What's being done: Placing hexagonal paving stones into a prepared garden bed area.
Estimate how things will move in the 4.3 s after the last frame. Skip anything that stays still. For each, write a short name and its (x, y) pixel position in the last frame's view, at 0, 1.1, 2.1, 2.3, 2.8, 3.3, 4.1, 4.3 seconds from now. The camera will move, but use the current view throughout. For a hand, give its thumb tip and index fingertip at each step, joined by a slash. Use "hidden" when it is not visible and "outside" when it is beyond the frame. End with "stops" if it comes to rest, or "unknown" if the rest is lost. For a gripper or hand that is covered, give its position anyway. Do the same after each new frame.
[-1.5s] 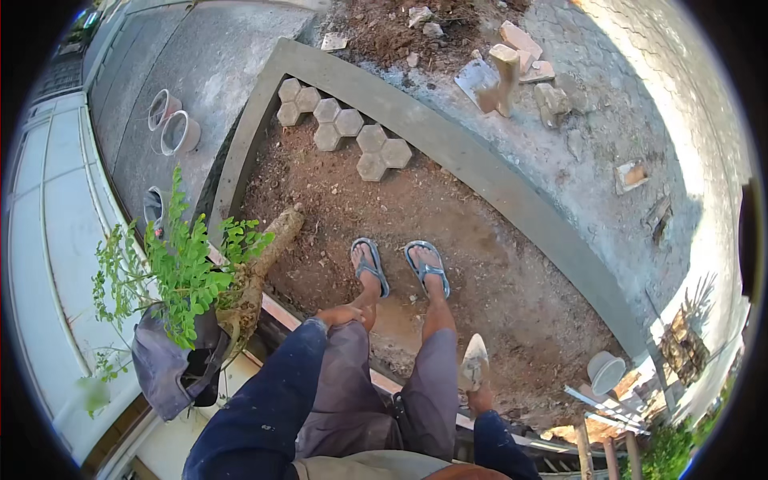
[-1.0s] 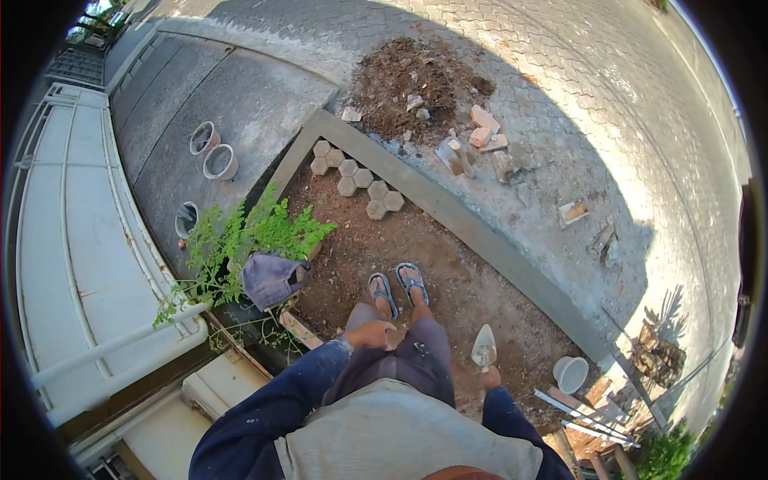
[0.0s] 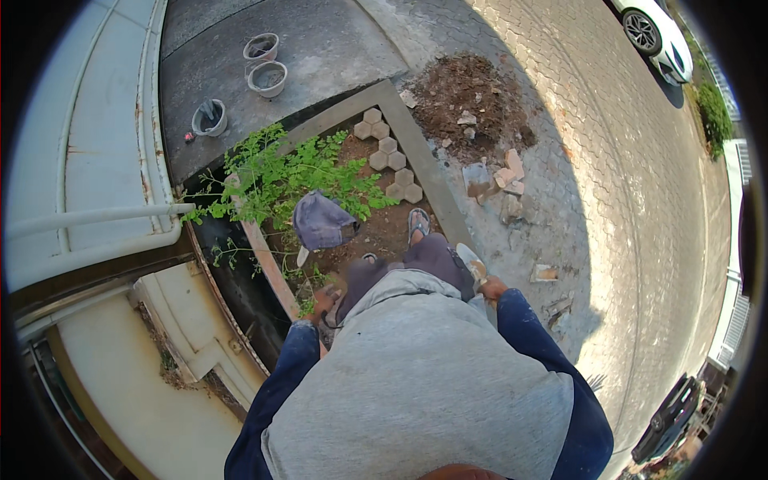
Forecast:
pointed metal trowel with wooden handle: (472, 265) (456, 170) (332, 26) (316, 22) (255, 22) (266, 47) (271, 54) (285, 60)
left hand: (341, 292)/(335, 284) (363, 271)/(360, 266) (400, 152)/(400, 155) (372, 104)/(375, 109) (331, 71)/(343, 77) (337, 30)/(345, 37) (354, 12)/(358, 19) (332, 15)/(337, 19)
right hand: (476, 292)/(480, 292) (476, 187)/(477, 182) (349, 24)/(350, 19) (324, 13)/(327, 9) (270, 9)/(272, 8) (267, 30)/(269, 29) (266, 39)/(265, 44) (278, 40)/(272, 54)

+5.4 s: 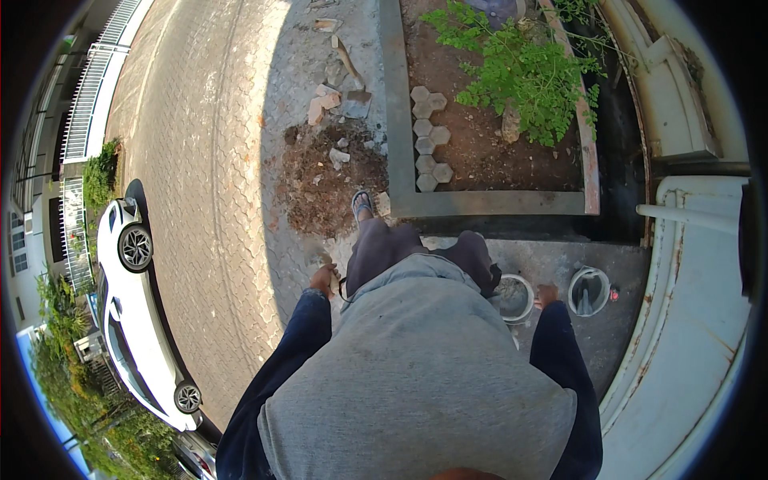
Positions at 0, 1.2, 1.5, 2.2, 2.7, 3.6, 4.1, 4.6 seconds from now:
pointed metal trowel with wooden handle: (328, 264) (284, 168) (274, 187) (257, 178) (257, 94) (308, 18) outside outside
hoe with long wooden handle: (349, 68) (349, 68) (349, 68) (351, 66) (322, 25) outside (472, 49) (480, 1)
left hand: (333, 262)/(335, 265) (280, 166)/(283, 169) (277, 180)/(276, 184) (262, 171)/(263, 174) (260, 86)/(258, 88) (305, 14)/(304, 16) outside outside
right hand: (541, 281)/(535, 283) (377, 164)/(396, 155) (365, 128)/(381, 133) (346, 41)/(353, 52) (305, 5)/(313, 8) outside (439, 24)/(443, 30) outside

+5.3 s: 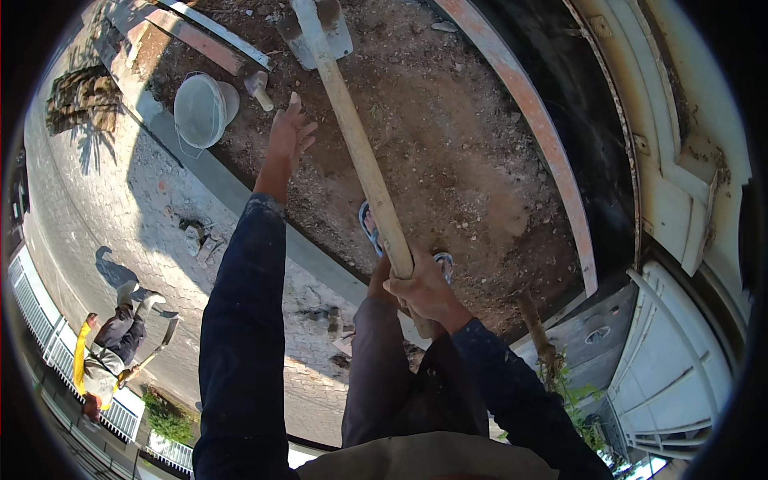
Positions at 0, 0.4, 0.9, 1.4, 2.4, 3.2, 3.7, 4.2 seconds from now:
hoe with long wooden handle: (352, 132) (352, 162) (378, 224) (348, 178) (368, 207) (386, 203) (357, 251) (387, 228)
left hand: (298, 101)/(285, 109) (368, 160)/(340, 148) (410, 237)/(389, 234) (396, 190)/(377, 187) (402, 215)/(385, 216) (413, 201)/(407, 204) (410, 263)/(401, 264) (425, 240)/(422, 241)
right hand: (389, 284)/(394, 249) (400, 296)/(401, 272) (453, 353)/(455, 335) (434, 311)/(435, 291) (444, 332)/(445, 310) (470, 307)/(473, 292) (461, 345)/(463, 332) (477, 332)/(481, 318)

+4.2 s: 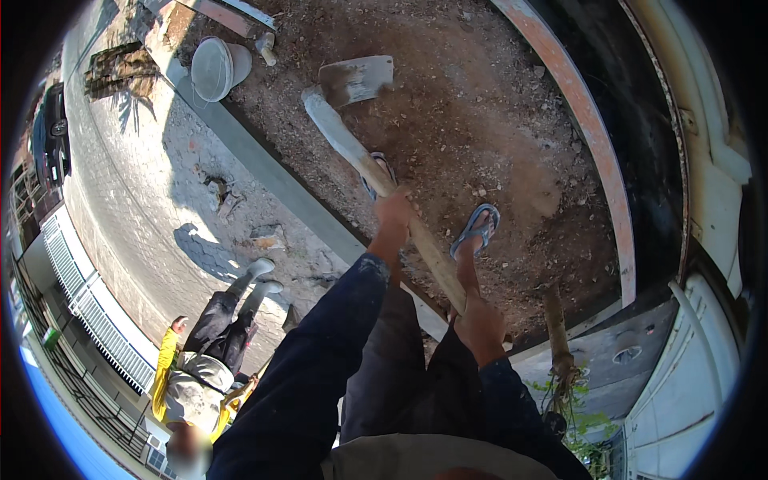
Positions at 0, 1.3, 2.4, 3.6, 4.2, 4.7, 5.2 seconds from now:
hoe with long wooden handle: (374, 178) (396, 157) (412, 228) (345, 217) (356, 206) (348, 153) (391, 195)
dirt-covered brown three-lobed paving stone: hidden hidden (420, 98) (404, 95) (356, 13) stops
left hand: (410, 190)/(407, 192) (425, 159)/(421, 166) (470, 227)/(449, 234) (370, 228)/(358, 230) (368, 192)/(364, 196) (325, 128)/(326, 136) (411, 175)/(410, 180)
right hand: (463, 314)/(471, 296) (527, 267)/(525, 239) (567, 305)/(572, 287) (392, 83)/(409, 87) (424, 252)/(428, 236) (477, 219)/(481, 198) (548, 259)/(546, 238)

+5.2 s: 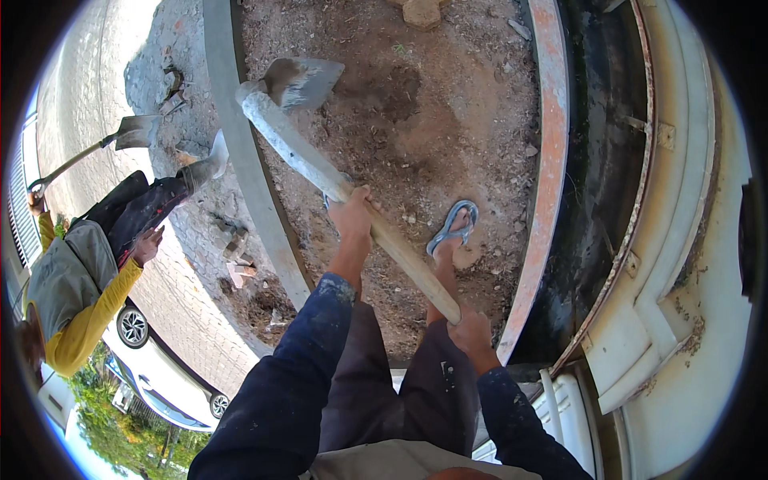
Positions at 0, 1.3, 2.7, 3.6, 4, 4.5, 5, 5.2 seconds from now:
hoe with long wooden handle: (340, 192) (431, 246) (418, 235) (524, 320) (489, 303) (506, 346) (464, 282) (433, 219)
left hand: (368, 185)/(365, 189) (450, 254)/(444, 254) (434, 242)/(428, 240) (521, 291)/(518, 290) (482, 255)/(478, 255) (502, 332)/(496, 330) (477, 278)/(473, 267) (428, 238)/(424, 221)
right hand: (450, 320)/(457, 301) (466, 390)/(473, 379) (409, 388)/(417, 376) (525, 397)/(525, 386) (497, 376)/(491, 361) (500, 415)/(497, 405) (481, 329)/(477, 323) (475, 288)/(480, 282)

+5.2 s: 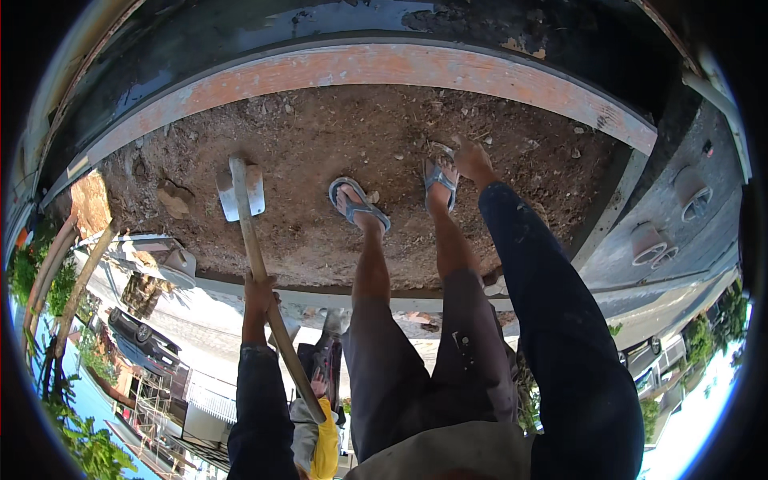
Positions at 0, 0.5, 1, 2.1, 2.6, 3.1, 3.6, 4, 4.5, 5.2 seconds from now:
hoe with long wooden handle: (258, 271) (231, 270) (260, 286) (469, 278) (219, 321) (170, 313) (135, 273) (131, 244) (168, 260) hidden
left hand: (273, 277)/(264, 273) (245, 288)/(235, 282) (277, 280)/(275, 280) (443, 202)/(438, 210) (190, 283)/(190, 288) (174, 317)/(172, 307) (154, 270)/(152, 262) (130, 243)/(138, 239) (145, 235)/(159, 238) (486, 111)/(466, 141)
right hand: (457, 151)/(456, 136) (429, 143)/(439, 124) (206, 284)/(206, 246) (515, 374)/(520, 338) (534, 439)/(568, 413) (432, 411)/(456, 391) (443, 413)/(465, 395) (410, 403)/(425, 391) (437, 384)/(444, 374) (401, 387)/(396, 383)

